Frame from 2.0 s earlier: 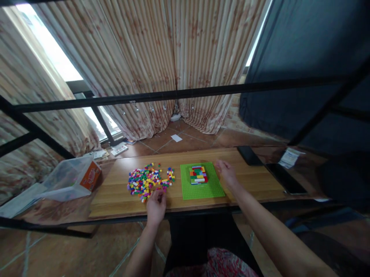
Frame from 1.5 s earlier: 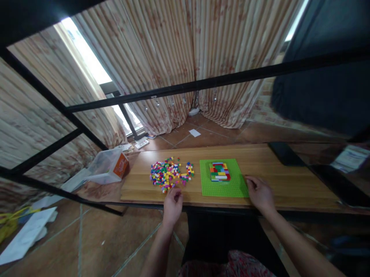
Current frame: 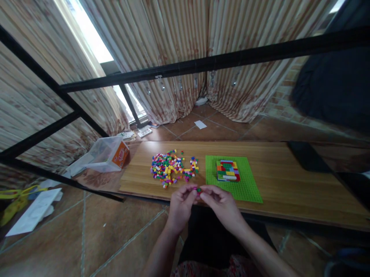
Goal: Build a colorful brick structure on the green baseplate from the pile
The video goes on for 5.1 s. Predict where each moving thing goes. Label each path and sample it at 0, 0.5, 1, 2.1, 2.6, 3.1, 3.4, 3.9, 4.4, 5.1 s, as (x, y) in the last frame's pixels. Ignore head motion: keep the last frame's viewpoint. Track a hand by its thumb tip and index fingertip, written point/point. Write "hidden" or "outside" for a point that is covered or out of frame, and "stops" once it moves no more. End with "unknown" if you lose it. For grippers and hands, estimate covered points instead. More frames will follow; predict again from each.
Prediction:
left hand: (197, 190)/(196, 187) (187, 195)/(187, 195) (171, 175)/(176, 173) (166, 178)/(167, 175) (162, 178)/(163, 177) (167, 176)/(168, 172) (169, 172)/(173, 171) (171, 169)/(173, 168) (173, 169)/(172, 168) (174, 166)/(173, 166)
right hand: (204, 193)/(201, 191) (189, 193)/(189, 198) (182, 170)/(179, 168) (179, 163)/(177, 164) (181, 167)/(180, 167) (167, 172)/(167, 170) (172, 171)/(172, 169) (173, 167)/(175, 166) stops

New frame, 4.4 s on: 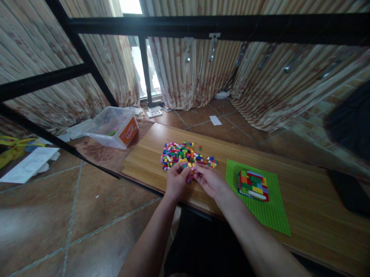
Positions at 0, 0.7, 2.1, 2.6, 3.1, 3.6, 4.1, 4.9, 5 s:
left hand: (192, 167)/(189, 165) (194, 163)/(190, 161) (190, 160)/(190, 158) (192, 160)/(190, 159) (194, 166)/(193, 165) (186, 165)/(187, 164) (181, 163)/(184, 163) (176, 184)/(177, 177) (177, 184)/(178, 177)
right hand: (193, 164)/(194, 166) (190, 161)/(191, 163) (194, 161)/(190, 162) (190, 160)/(189, 160) (193, 165)/(192, 168) (197, 163)/(195, 166) (204, 162)/(200, 164) (187, 185)/(183, 186) (186, 184)/(182, 185)

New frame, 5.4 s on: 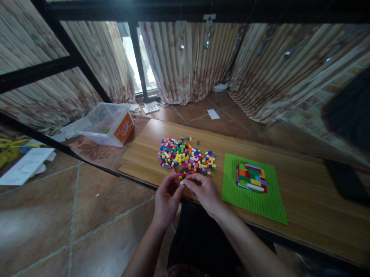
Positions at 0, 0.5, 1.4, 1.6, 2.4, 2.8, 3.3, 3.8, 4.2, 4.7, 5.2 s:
small lime green brick: (182, 182) (190, 187) hidden hidden hidden hidden hidden hidden hidden hidden hidden
small yellow brick: hidden hidden hidden (187, 156) (256, 190) (272, 179) (261, 171) stops
left hand: (185, 186)/(181, 178) (192, 189)/(190, 194) (180, 165)/(182, 166) stops
right hand: (184, 180)/(184, 183) (190, 186)/(190, 191) (183, 161)/(182, 154) (186, 159)/(183, 153) (265, 191)/(254, 183) (281, 181)/(275, 182) (264, 174)/(260, 174) (265, 177)/(260, 175) (262, 174)/(258, 172) (258, 174)/(256, 173) (285, 176)/(276, 172)

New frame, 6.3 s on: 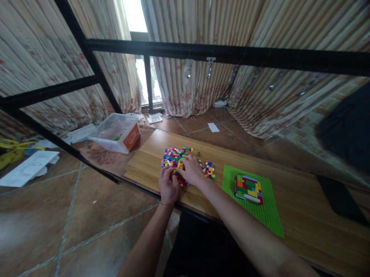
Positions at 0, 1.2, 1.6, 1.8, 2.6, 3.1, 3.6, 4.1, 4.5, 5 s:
small yellow brick: hidden (222, 197) (242, 180) (244, 178) hidden hidden hidden (245, 181) stops
left hand: (172, 174)/(176, 169) (224, 201)/(225, 200) (239, 182)/(241, 182) (242, 180)/(244, 180) (246, 182)/(242, 177) (247, 183)/(241, 178) (247, 179)/(239, 178) (165, 179)/(163, 174) (160, 168)/(161, 161) (161, 167)/(161, 162)
right hand: (178, 169)/(179, 163) (222, 209)/(218, 194) (270, 212)/(265, 202) (289, 216)/(283, 209) (267, 186)/(261, 180) (262, 186)/(256, 180) (266, 187)/(260, 181) (268, 219)/(261, 211) (214, 194)/(208, 191) (198, 167)/(196, 169)

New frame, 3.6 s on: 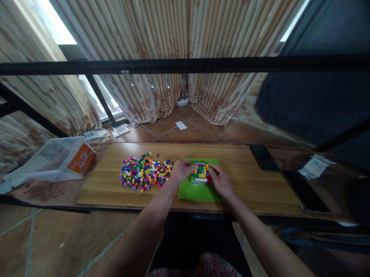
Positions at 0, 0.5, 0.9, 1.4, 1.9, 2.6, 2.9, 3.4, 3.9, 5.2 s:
white rectangular brick: hidden hidden hidden hidden (158, 177) (205, 179) (201, 170) stops
left hand: (196, 167)/(191, 168) (122, 193)/(121, 188) (119, 183)/(119, 176) stops
right hand: (210, 169)/(208, 165) (209, 196)/(207, 191) (168, 191)/(164, 189) (156, 170)/(156, 172) (160, 178)/(161, 180) (206, 181)/(205, 178) (204, 170)/(201, 171) (201, 170)/(200, 172) (201, 167)/(204, 164) (202, 171)/(200, 169)

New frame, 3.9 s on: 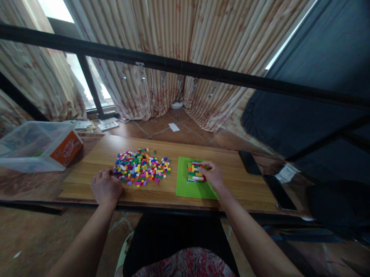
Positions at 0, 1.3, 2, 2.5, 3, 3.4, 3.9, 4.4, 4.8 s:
long yellow brick: hidden hidden hidden hidden hidden (165, 176) (177, 190) (199, 174) (199, 171)
right hand: (199, 167)/(201, 164) (202, 169)/(199, 167) (166, 178)/(163, 175) (160, 176)/(157, 174) (162, 174)/(161, 175) (168, 178)/(167, 179) (181, 192)/(174, 190) (201, 173)/(198, 173) (198, 171)/(196, 172)

